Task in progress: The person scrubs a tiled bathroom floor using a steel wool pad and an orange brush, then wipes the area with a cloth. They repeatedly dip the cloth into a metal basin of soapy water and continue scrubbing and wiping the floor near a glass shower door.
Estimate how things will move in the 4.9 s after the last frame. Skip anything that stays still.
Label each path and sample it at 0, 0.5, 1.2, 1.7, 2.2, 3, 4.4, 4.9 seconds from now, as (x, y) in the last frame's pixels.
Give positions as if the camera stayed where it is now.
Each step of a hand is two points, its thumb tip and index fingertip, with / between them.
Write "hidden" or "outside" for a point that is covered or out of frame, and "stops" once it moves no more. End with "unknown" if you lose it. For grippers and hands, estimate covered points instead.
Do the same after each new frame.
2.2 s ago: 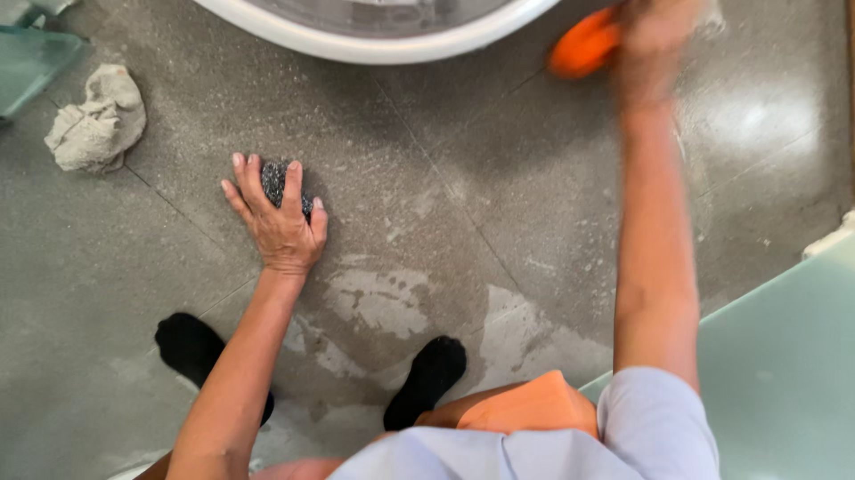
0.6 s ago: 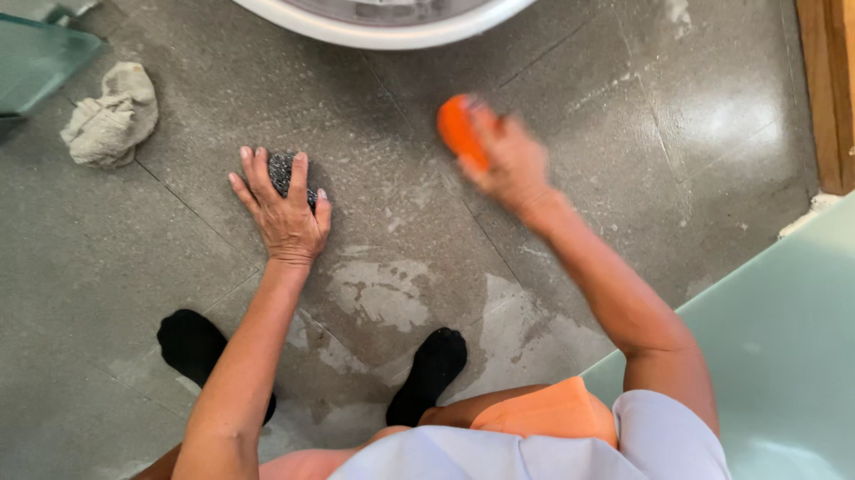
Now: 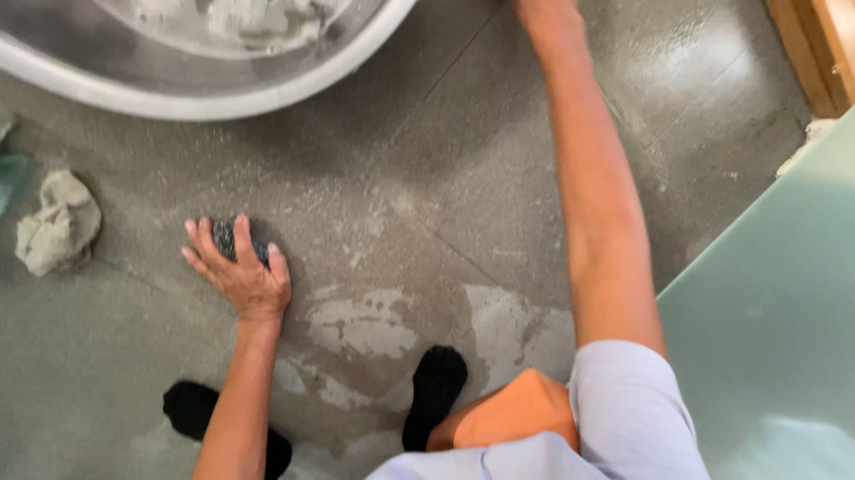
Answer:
orange scrub brush: (486, 97) (546, 60) (718, 101) (642, 83) (592, 65) (496, 30) hidden (285, 139)
steel wool pad: (236, 241) (238, 232) (240, 232) (239, 237) (234, 238) (229, 233) (221, 234) (104, 216)
left hand: (269, 242)/(239, 214) (270, 239)/(243, 211) (271, 237)/(244, 207) (270, 240)/(243, 212) (268, 240)/(237, 212) (267, 240)/(234, 212) (253, 244)/(226, 218) (113, 240)/(131, 209)
right hand: (599, 16)/outside (543, 97)/(584, 59) (712, 96)/(767, 81) (610, 97)/(666, 68) unknown

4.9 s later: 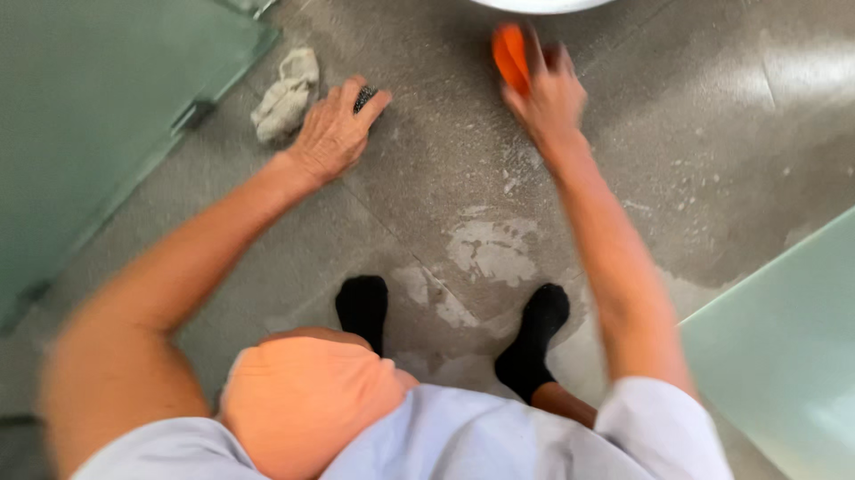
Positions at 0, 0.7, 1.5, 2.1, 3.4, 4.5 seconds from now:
orange scrub brush: (513, 60) (521, 79) (634, 235) (632, 234) (570, 144) (586, 162)
steel wool pad: (361, 100) (371, 76) stops
left hand: (355, 125)/(387, 97) (379, 90)/(394, 65) (378, 94)/(393, 73) (381, 96)/(394, 77) stops
right hand: (509, 89)/(530, 41) (526, 112)/(549, 84) (610, 241)/(635, 204) (609, 236)/(635, 201) (568, 181)/(591, 146) (581, 204)/(607, 172)

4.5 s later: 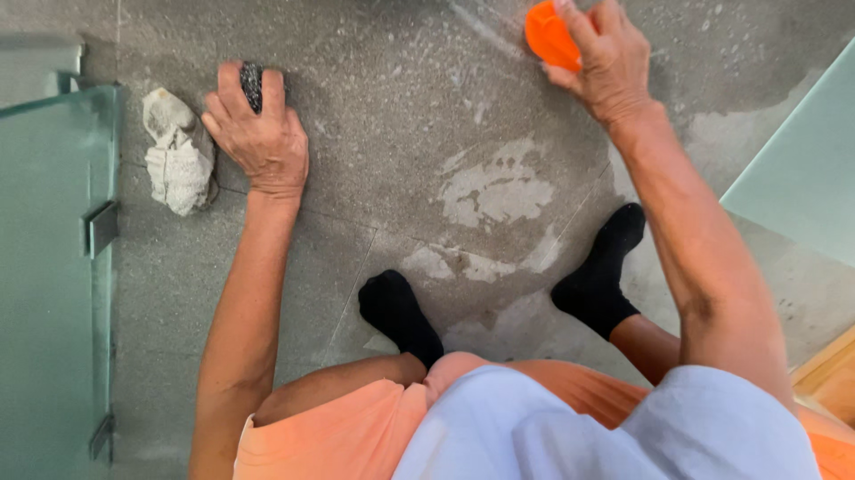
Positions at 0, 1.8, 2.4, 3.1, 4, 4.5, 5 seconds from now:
orange scrub brush: (556, 37) (235, 227) (178, 52) (280, 232) (163, 204) hidden hidden
steel wool pad: (252, 87) (123, 263) (155, 275) (186, 287) (194, 279) (198, 275) (203, 271)
off-white cloth: (178, 152) (181, 239) (157, 256) (152, 309) (162, 302) (167, 309) (169, 303)
left hand: (268, 107)/(271, 79) (147, 289)/(123, 261) (180, 282)/(174, 268) (188, 301)/(186, 279) (196, 287)/(186, 270) (199, 288)/(187, 270) (191, 284)/(186, 266)
right hand: (571, 91)/(588, 38) (254, 197)/(228, 190) (188, 88)/(136, 47) (306, 250)/(261, 237) (212, 219)/(141, 195) unknown

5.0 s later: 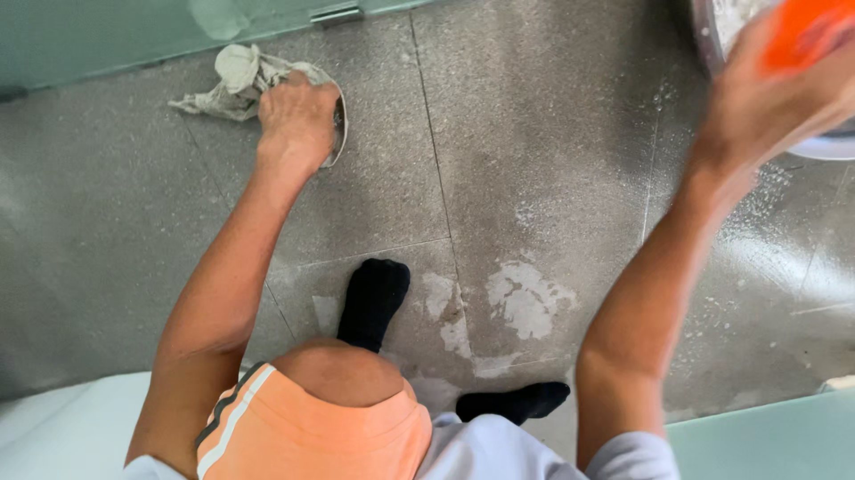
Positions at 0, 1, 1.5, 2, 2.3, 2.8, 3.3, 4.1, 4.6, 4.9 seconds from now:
orange scrub brush: hidden (427, 92) (420, 77) (419, 106) (450, 240) (452, 235) (440, 198) (460, 244) (454, 213) (423, 82)
off-white cloth: (261, 93) (256, 92) (255, 89) (249, 91) (255, 91) (251, 95) (253, 94) (243, 96) stops

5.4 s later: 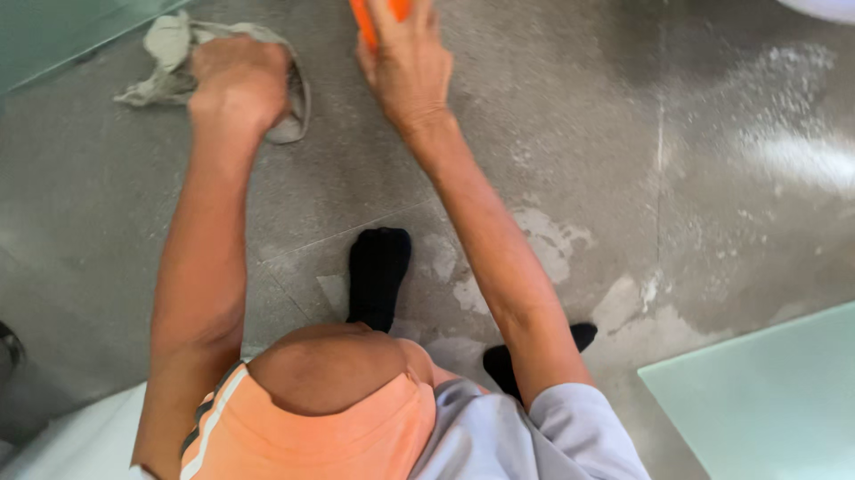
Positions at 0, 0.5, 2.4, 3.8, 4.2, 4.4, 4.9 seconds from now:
orange scrub brush: (378, 13) (676, 124) hidden hidden (835, 142) outside (773, 275)
off-white cloth: (194, 72) (230, 64) stops
left hand: (269, 89)/(276, 78) (389, 20)/outside (387, 38)/(408, 10) (385, 42)/(402, 13) (391, 37)/(413, 12) (390, 39)/(410, 13) (395, 33)/(417, 5)
right hand: (371, 54)/outside (636, 139)/(702, 130) unknown

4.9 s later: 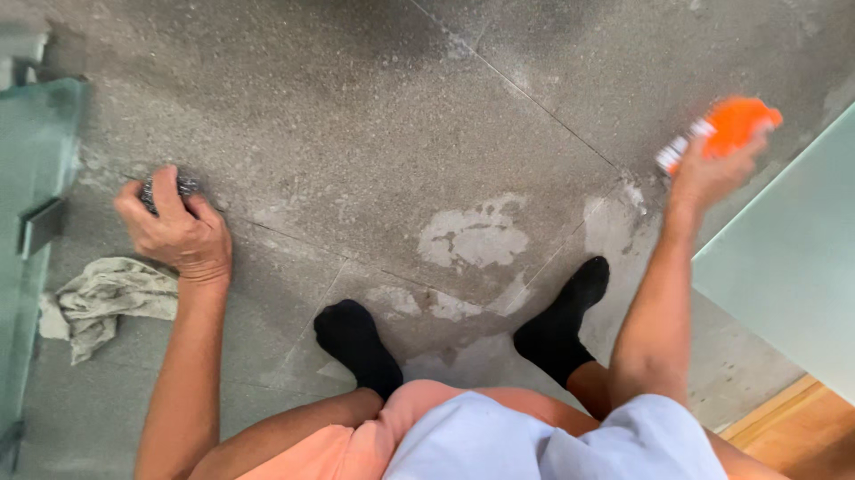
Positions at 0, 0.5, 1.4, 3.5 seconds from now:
orange scrub brush: (721, 133) (584, 158) (465, 123) (323, 159)
right hand: (694, 116)/(755, 98) (562, 163)/(609, 143) (470, 153)/(515, 131) outside

